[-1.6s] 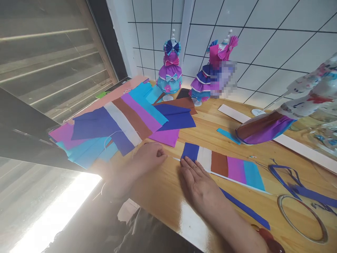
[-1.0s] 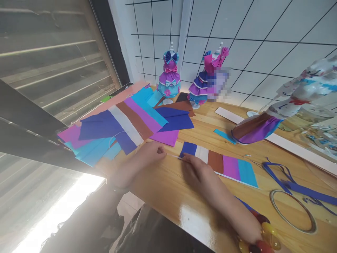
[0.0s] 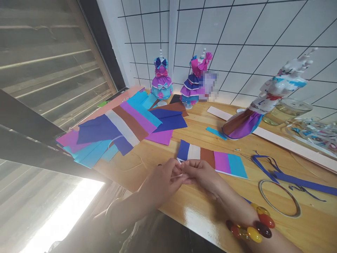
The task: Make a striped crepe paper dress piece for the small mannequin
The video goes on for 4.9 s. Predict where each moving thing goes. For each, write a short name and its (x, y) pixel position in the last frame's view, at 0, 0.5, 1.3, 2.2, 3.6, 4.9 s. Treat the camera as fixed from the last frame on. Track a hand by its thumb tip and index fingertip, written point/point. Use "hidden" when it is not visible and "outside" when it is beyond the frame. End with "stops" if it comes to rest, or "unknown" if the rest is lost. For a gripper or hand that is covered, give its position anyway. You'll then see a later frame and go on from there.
thin white tape backing strip: (219, 172) (219, 172) (216, 171) hidden (286, 187) (295, 184)
left hand: (182, 175)/(179, 171) (180, 158)/(178, 167) (175, 149)/(175, 161) (165, 150)/(166, 156) (166, 152)/(166, 155) (172, 155)/(172, 155)

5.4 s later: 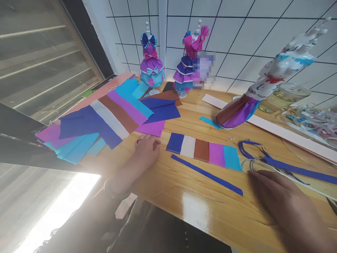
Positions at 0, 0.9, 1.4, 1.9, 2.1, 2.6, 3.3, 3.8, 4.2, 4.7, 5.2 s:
narrow dark blue paper strip: (206, 174) (204, 172) (209, 167) (212, 168) (213, 168) (202, 175) (197, 166) (200, 159) (201, 162) (201, 164) (199, 166)
left hand: (156, 146)/(160, 144) (173, 160)/(174, 158) (186, 163)/(185, 168) (193, 166)/(194, 164) (191, 164)/(191, 169) (178, 167)/(181, 167) (166, 153)/(160, 157) (165, 148)/(163, 147) (168, 147)/(170, 147) (164, 147)/(165, 148) (166, 150)/(164, 146)

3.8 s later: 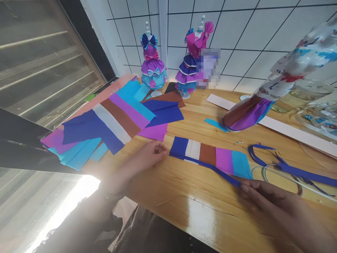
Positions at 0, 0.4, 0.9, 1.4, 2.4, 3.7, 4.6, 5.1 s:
narrow dark blue paper strip: (206, 166) (208, 169) (207, 171) (205, 174) (202, 168) (203, 166) (202, 168) (201, 167)
left hand: (168, 154)/(166, 153) (171, 153)/(173, 153) (167, 153)/(168, 154) (169, 156)/(167, 151) (170, 153)/(170, 147) (169, 153)/(171, 146) (170, 153)/(171, 147) (169, 153)/(170, 149)
right hand: (244, 190)/(238, 190) (250, 200)/(242, 195) (253, 200)/(245, 196) (253, 195)/(245, 190) (240, 178)/(246, 174) unknown

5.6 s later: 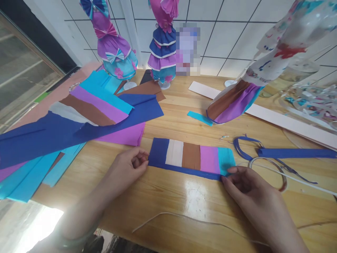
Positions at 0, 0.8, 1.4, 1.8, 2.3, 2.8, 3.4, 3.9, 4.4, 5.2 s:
narrow dark blue paper strip: (185, 171) (187, 175) (186, 179) stops
left hand: (146, 162)/(148, 158) (146, 162)/(146, 152) (145, 163)/(147, 155) (145, 163)/(147, 155) (144, 162)/(145, 154) (172, 202)/(173, 175) (156, 193)/(158, 169) (184, 193)/(183, 173) (222, 199)/(216, 184) (221, 193)/(217, 183)
right hand: (223, 178)/(228, 174) (239, 176)/(243, 173) (173, 204)/(169, 177) (193, 205)/(195, 178) (201, 208)/(209, 182) (201, 211)/(211, 186) (207, 206)/(215, 178) (272, 229)/(267, 200) (298, 223)/(288, 200) (288, 155)/(276, 151)

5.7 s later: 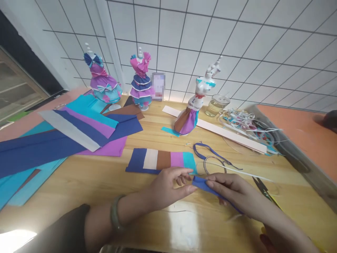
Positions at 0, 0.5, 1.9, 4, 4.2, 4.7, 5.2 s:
wide dark blue paper strip: (216, 191) (207, 190) (201, 190) (201, 186) (206, 187) (206, 188) (208, 192)
left hand: (195, 191)/(194, 174) (189, 185)/(190, 176) (188, 175)/(189, 179) (187, 181)/(189, 179) (190, 181)/(189, 180) (190, 183)/(189, 183) (187, 188)/(191, 189)
right hand: (208, 182)/(202, 190) (204, 185)/(200, 192) (207, 190)/(197, 182) unknown

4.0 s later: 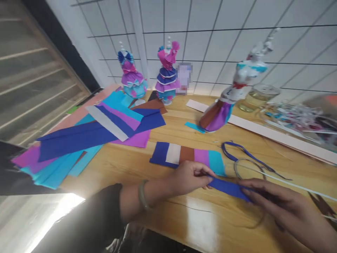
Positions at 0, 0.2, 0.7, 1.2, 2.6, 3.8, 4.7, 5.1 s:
wide dark blue paper strip: (234, 190) (240, 193) (241, 194) (243, 198) (246, 209) (240, 198) (238, 194) (233, 192)
left hand: (216, 182)/(217, 180) (221, 182)/(219, 181) (220, 185)/(219, 184) (216, 188)/(220, 191) (208, 188)/(219, 195) (215, 181)/(219, 173) (216, 182)/(221, 183) (216, 177)/(217, 183)

